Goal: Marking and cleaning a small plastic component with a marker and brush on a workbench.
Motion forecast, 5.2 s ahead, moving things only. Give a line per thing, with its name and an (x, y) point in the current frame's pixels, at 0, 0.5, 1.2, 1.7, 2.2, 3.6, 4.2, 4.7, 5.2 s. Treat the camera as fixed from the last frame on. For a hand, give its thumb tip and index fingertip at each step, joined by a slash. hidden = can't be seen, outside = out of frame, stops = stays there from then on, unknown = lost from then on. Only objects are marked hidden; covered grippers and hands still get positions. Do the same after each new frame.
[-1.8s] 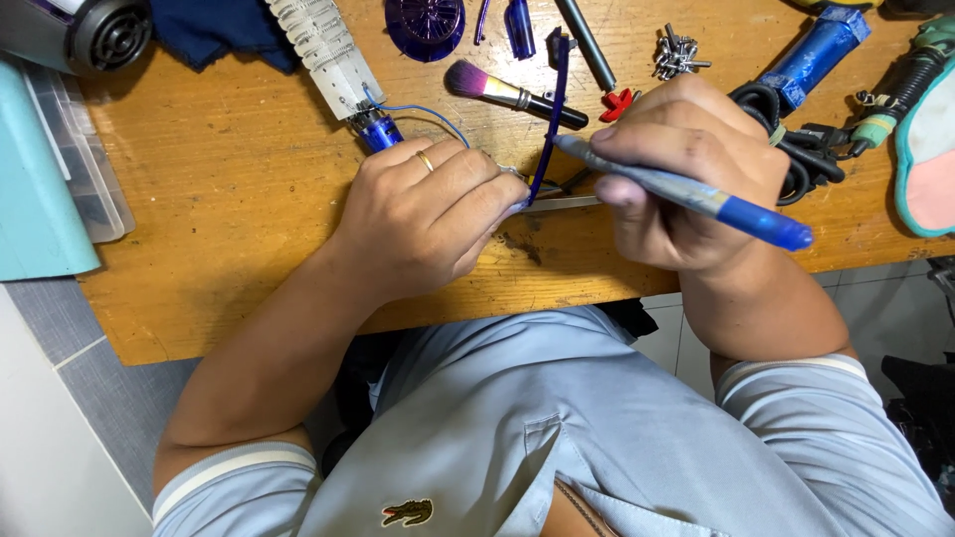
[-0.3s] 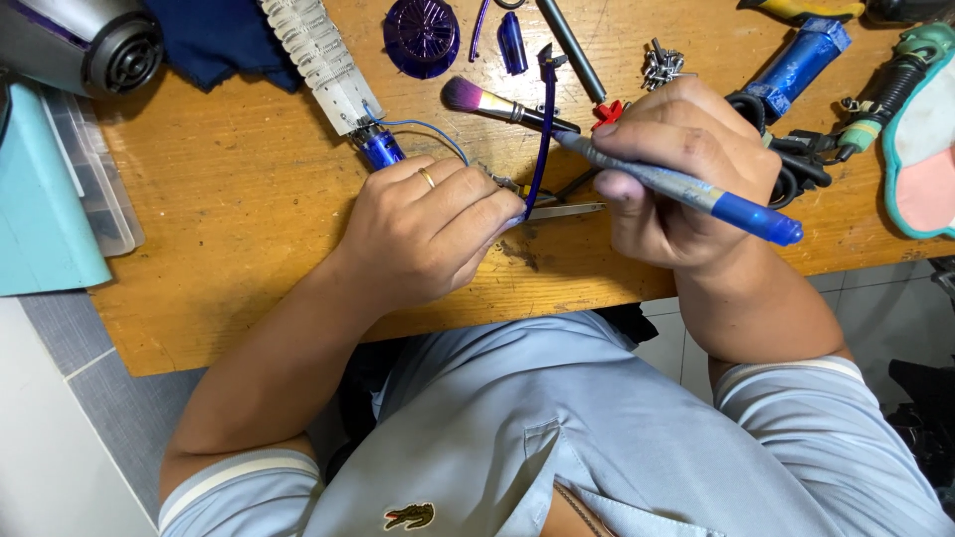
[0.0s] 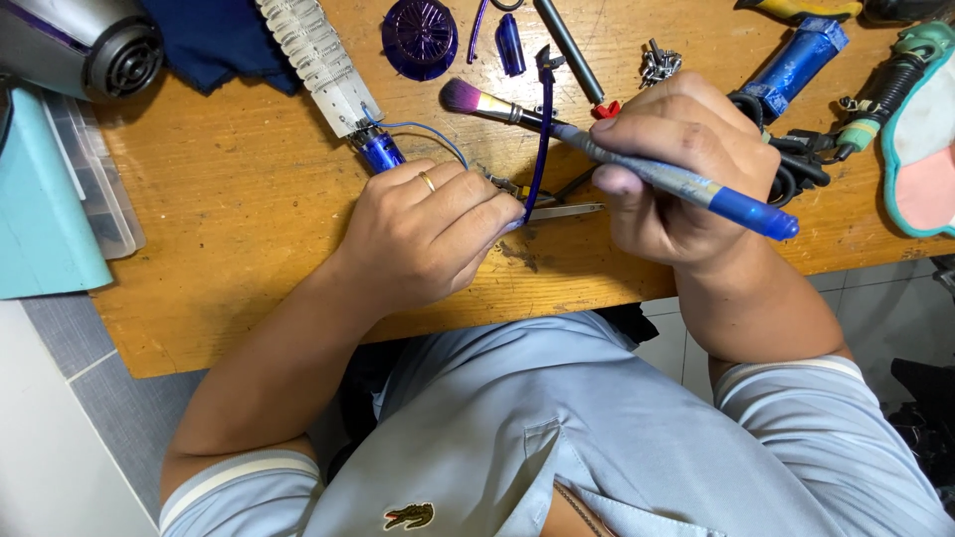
blue and grey marker pen: (673, 180) (676, 166) (675, 149) (676, 153) (691, 145) (749, 140) (749, 136) (748, 147) (743, 151)
curved blue-purple plastic strip: (543, 145) (547, 149) (549, 156) (548, 160) (553, 154) (555, 171) stops
left hand: (500, 200)/(506, 210) (504, 207)/(510, 213) (502, 208)/(516, 220) (507, 206)/(512, 220) (506, 208)/(514, 216) (498, 224)/(508, 227) stops
right hand: (600, 172)/(596, 138) (607, 157)/(605, 120) (613, 136)/(608, 104) (609, 142)/(605, 107) (628, 132)/(618, 100) (674, 134)/(660, 98) (675, 134)/(661, 98) (672, 141)/(660, 103) (664, 151)/(650, 114)

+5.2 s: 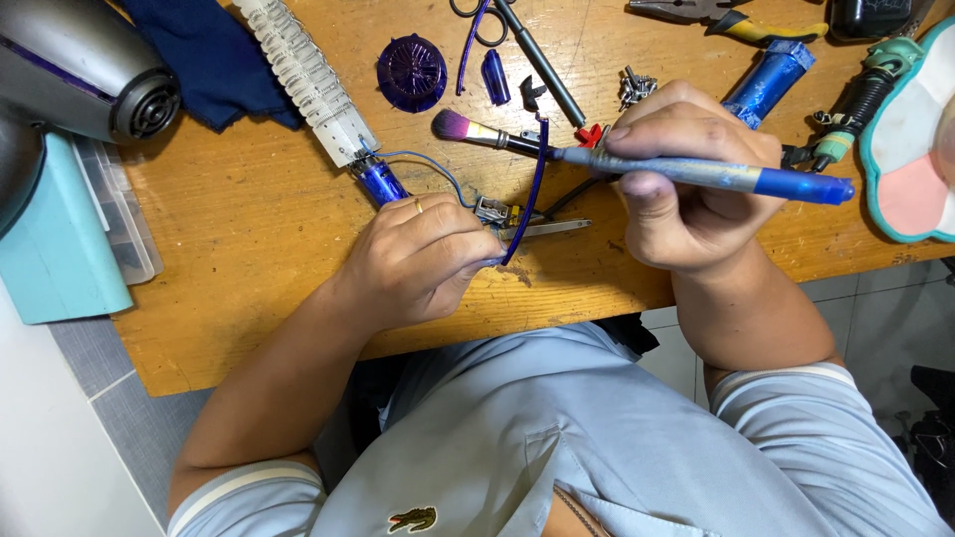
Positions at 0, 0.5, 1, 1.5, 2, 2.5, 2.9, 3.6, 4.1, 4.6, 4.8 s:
blue and grey marker pen: (701, 173) (701, 177) (697, 185) (689, 195) (690, 188) (679, 196) (677, 191) (670, 194) (668, 203) (658, 222) (651, 234)
curved blue-purple plastic strip: (534, 192) (533, 193) (533, 192) (532, 189) (529, 185) (523, 182) stops
right hand: (629, 175)/(618, 141) (630, 178)/(619, 146) (626, 187)/(614, 154) (622, 194)/(608, 161) (619, 190)/(607, 155) (610, 197)/(594, 164) (612, 191)/(593, 164) (604, 200)/(590, 174) (605, 210)/(586, 181) (594, 232)/(580, 201) (588, 243)/(574, 208)

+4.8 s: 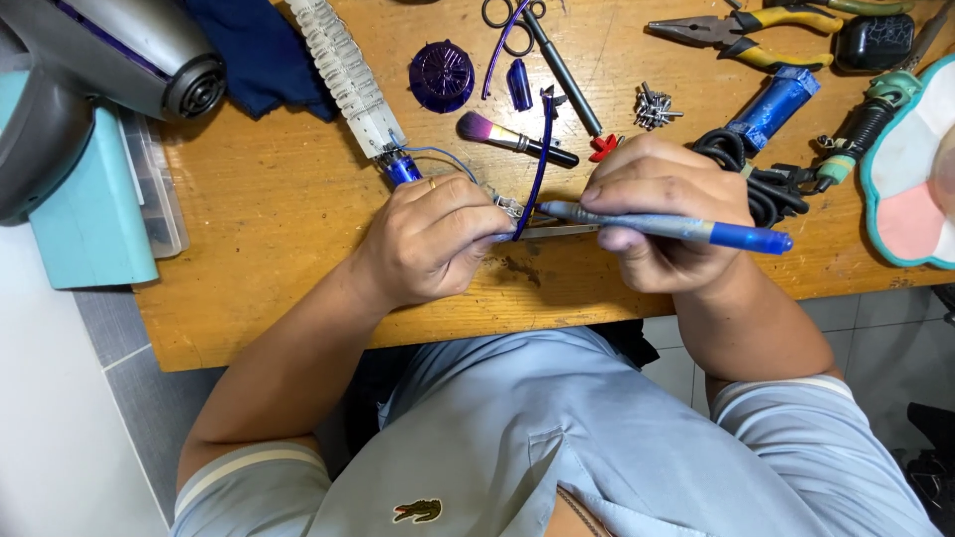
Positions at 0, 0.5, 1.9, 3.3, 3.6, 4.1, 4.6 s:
blue and grey marker pen: (662, 225) (660, 232) (652, 115) (600, 137) (604, 123) (653, 203) (647, 205)
curved blue-purple plastic strip: (540, 172) (541, 168) (545, 178) (538, 216) (534, 212) (522, 205) (523, 207)
left hand: (498, 222)/(507, 220) (499, 220)/(507, 219) (524, 237)/(521, 233) (527, 220)/(557, 205) (523, 218)/(551, 208) (512, 213)/(539, 202) (513, 215)/(538, 205)
right hand: (603, 231)/(591, 200) (601, 234)/(590, 203) (590, 133)/(616, 82) (552, 174)/(569, 125) (580, 158)/(584, 101) (619, 203)/(612, 159) (605, 204)/(600, 164)

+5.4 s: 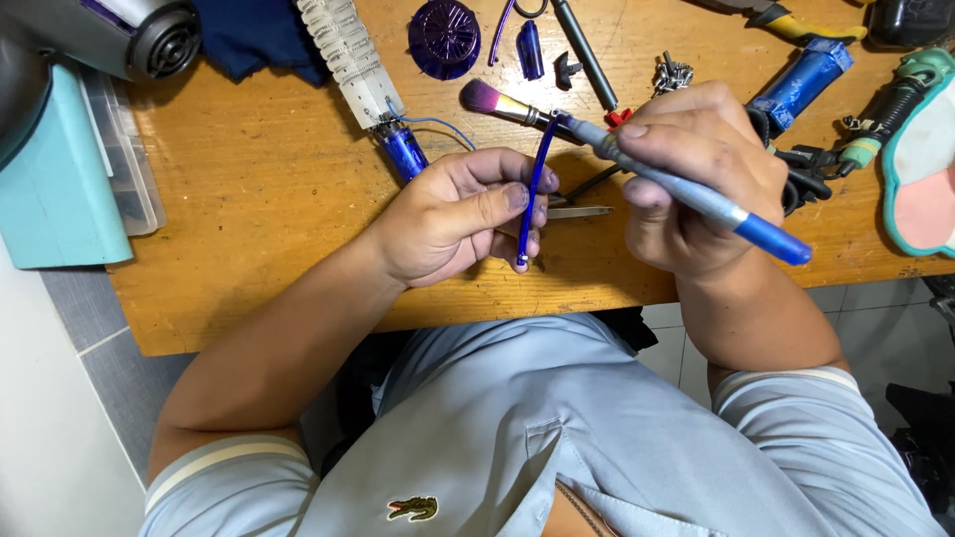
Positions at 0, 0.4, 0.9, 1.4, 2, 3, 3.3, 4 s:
blue and grey marker pen: (685, 189) (695, 188) (681, 194) (669, 198) (658, 206) (658, 199) (664, 194) (666, 203)
right hand: (634, 185)/(629, 139) (641, 181)/(631, 138) (629, 184)/(622, 147) (612, 194)/(603, 151) (609, 208)/(603, 158) (603, 200)/(592, 158) (608, 194)/(601, 151) (606, 197)/(596, 160)

